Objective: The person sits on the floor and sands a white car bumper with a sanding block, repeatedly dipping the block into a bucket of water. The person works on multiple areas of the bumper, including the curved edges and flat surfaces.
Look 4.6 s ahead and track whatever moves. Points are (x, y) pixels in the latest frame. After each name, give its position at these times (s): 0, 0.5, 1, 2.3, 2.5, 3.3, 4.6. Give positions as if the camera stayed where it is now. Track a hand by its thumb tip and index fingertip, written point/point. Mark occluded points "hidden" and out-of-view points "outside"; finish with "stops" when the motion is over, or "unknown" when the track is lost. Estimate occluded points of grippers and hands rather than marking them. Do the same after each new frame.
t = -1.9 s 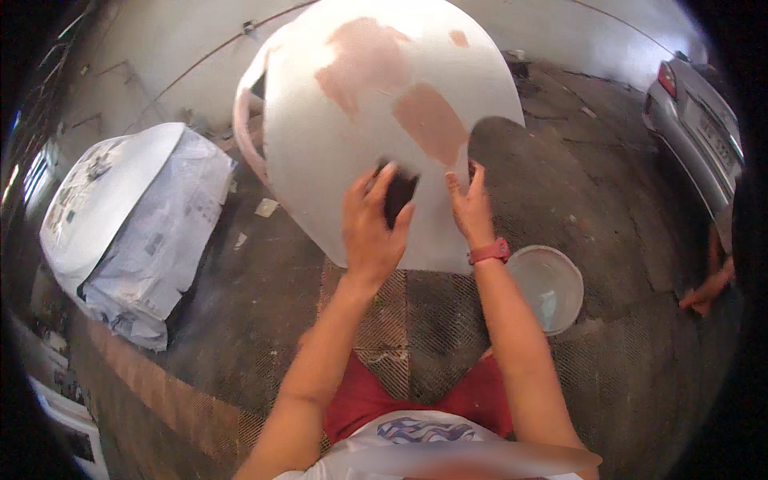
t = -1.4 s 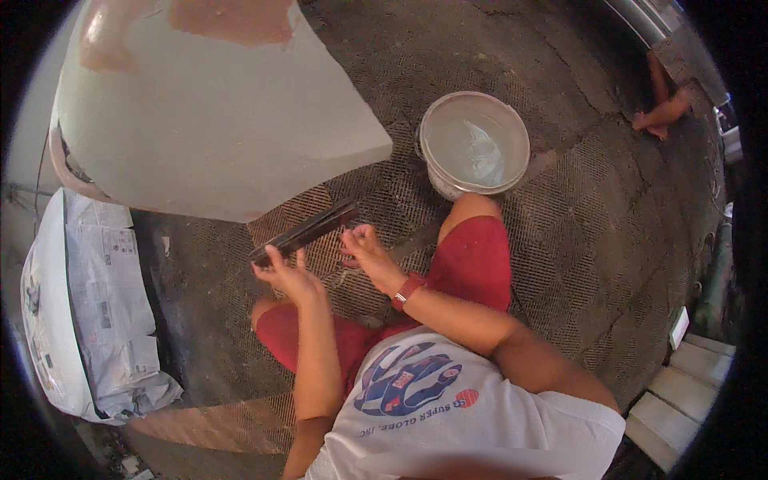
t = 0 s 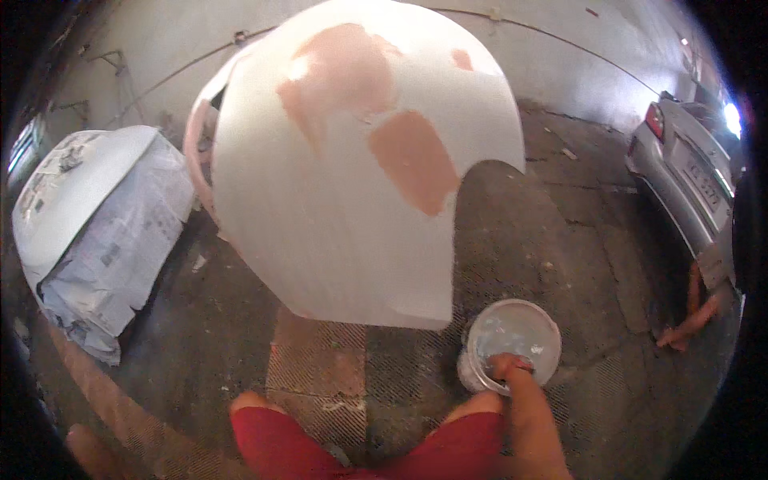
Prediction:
black sanding block: (504, 371) (570, 281) outside (508, 357) (505, 362) (457, 11) (376, 160)
left hand: (232, 407)/(225, 395) (144, 95)/(134, 70) (407, 125)/(403, 63) (375, 401)/(368, 391) (361, 391)/(358, 384) (335, 313)/(342, 313) (338, 319)/(351, 313)
right hand: (494, 366)/(496, 358) (588, 310)/(592, 282) outside (496, 362)/(497, 356) (496, 369)/(498, 361) (481, 40)/outside (363, 155)/(357, 112)

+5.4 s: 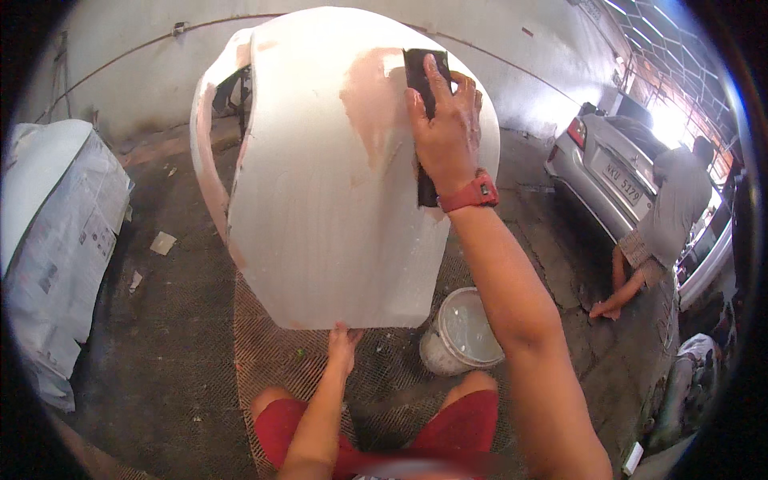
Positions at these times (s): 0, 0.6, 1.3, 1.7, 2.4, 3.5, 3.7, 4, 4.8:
black sanding block: (430, 122) (416, 195) (445, 120) (435, 134) (451, 110) (455, 127) (427, 162) (459, 97) (449, 85)
right hand: (412, 105)/(425, 72) (402, 186)/(414, 149) (429, 97)/(437, 64) (425, 101)/(431, 68) (431, 85)/(438, 54) (438, 110)/(449, 74) (420, 132)/(430, 93) (440, 71)/(447, 44) (427, 50)/(434, 30)

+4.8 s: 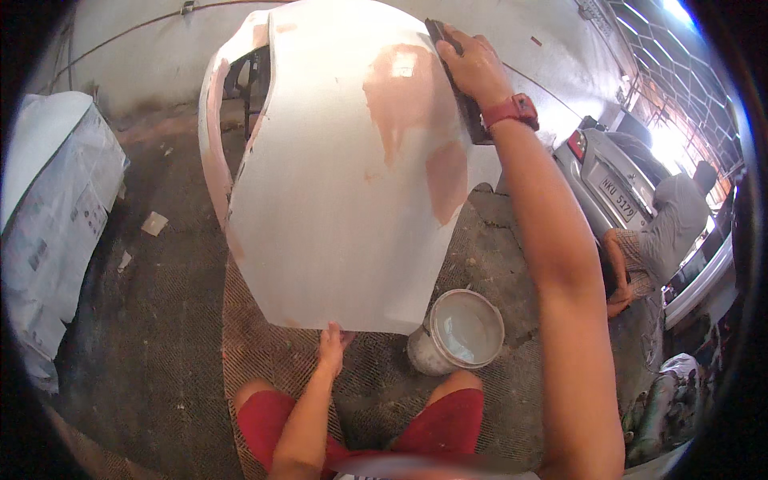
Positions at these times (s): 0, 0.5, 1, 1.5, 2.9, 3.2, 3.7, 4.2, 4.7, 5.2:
black sanding block: (458, 84) (431, 120) (448, 142) (464, 117) (423, 115) (457, 106) (443, 126) (428, 191) (409, 168) (411, 135)
right hand: (440, 48)/(448, 28) (420, 90)/(427, 54) (433, 113)/(442, 79) (448, 91)/(460, 58) (414, 92)/(420, 54) (439, 69)/(448, 44) (437, 105)/(449, 72) (415, 166)/(434, 125) (397, 150)/(396, 106) (396, 133)/(400, 91)

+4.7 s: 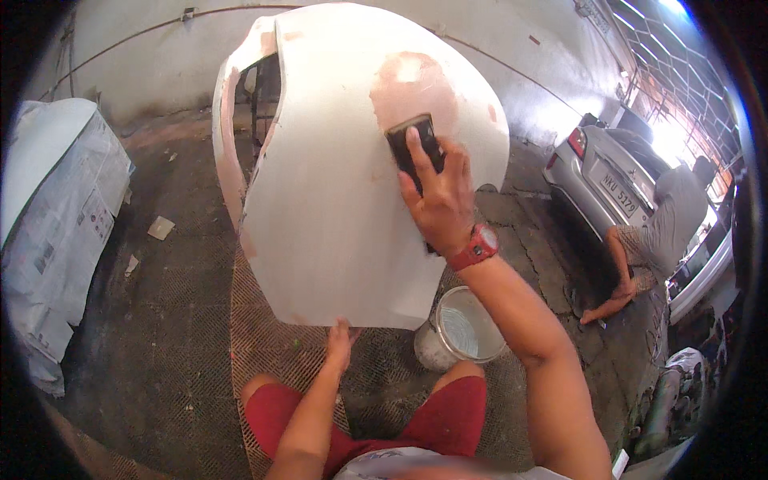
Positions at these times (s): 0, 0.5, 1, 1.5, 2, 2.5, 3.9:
black sanding block: (422, 170) (423, 139) (438, 226) (467, 340) (460, 347) (518, 295) outside
left hand: (338, 315)/(349, 316) (343, 316)/(354, 316) (334, 311)/(340, 310) (343, 371)/(348, 371) (349, 379)/(347, 376) (426, 289)/(421, 266) (369, 149)/(419, 127)
right hand: (411, 153)/(409, 112) (409, 137)/(413, 98) (428, 238)/(418, 208) (454, 348)/(451, 338) (450, 348)/(452, 344) (517, 316)/(524, 290) outside

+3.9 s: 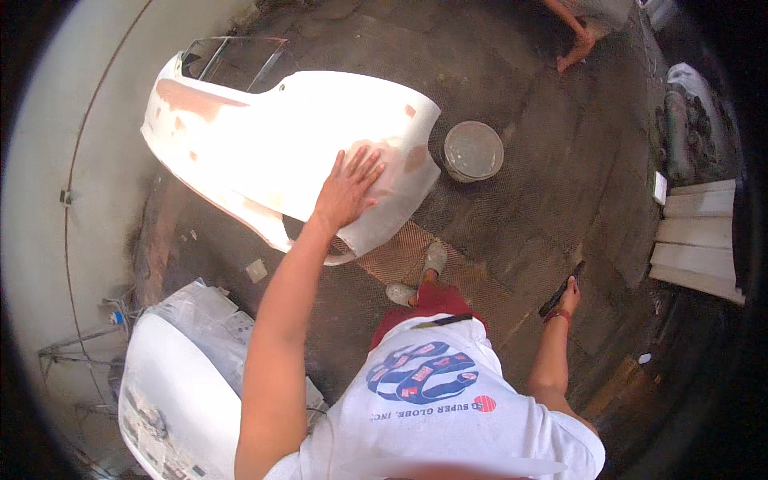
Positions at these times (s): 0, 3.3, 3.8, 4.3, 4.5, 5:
black sanding block: (562, 289) (345, 149) (413, 163) (392, 171) (346, 178) (377, 159)
right hand: (570, 271)/(569, 274) (355, 166)/(336, 140) (398, 169)/(422, 145) (382, 162)/(407, 151) (340, 175)/(360, 157) (363, 156)/(386, 140)

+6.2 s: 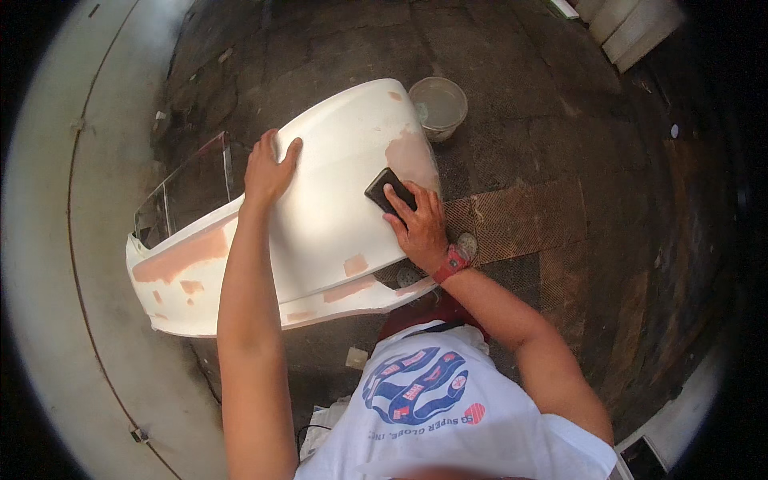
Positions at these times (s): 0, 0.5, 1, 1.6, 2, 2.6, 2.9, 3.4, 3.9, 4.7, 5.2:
black sanding block: (402, 206) (398, 154) (407, 137) (413, 201) (422, 203) (420, 139) (410, 159) (405, 133) (389, 178) (407, 181) (406, 193)
right hand: (389, 205)/(386, 176) (386, 160)/(392, 133) (393, 147)/(398, 119) (403, 202)/(401, 173) (411, 204)/(410, 177) (411, 149)/(416, 121) (397, 165)/(400, 136) (386, 140)/(398, 110) (375, 183)/(381, 154) (395, 183)/(398, 156) (395, 194)/(395, 165)

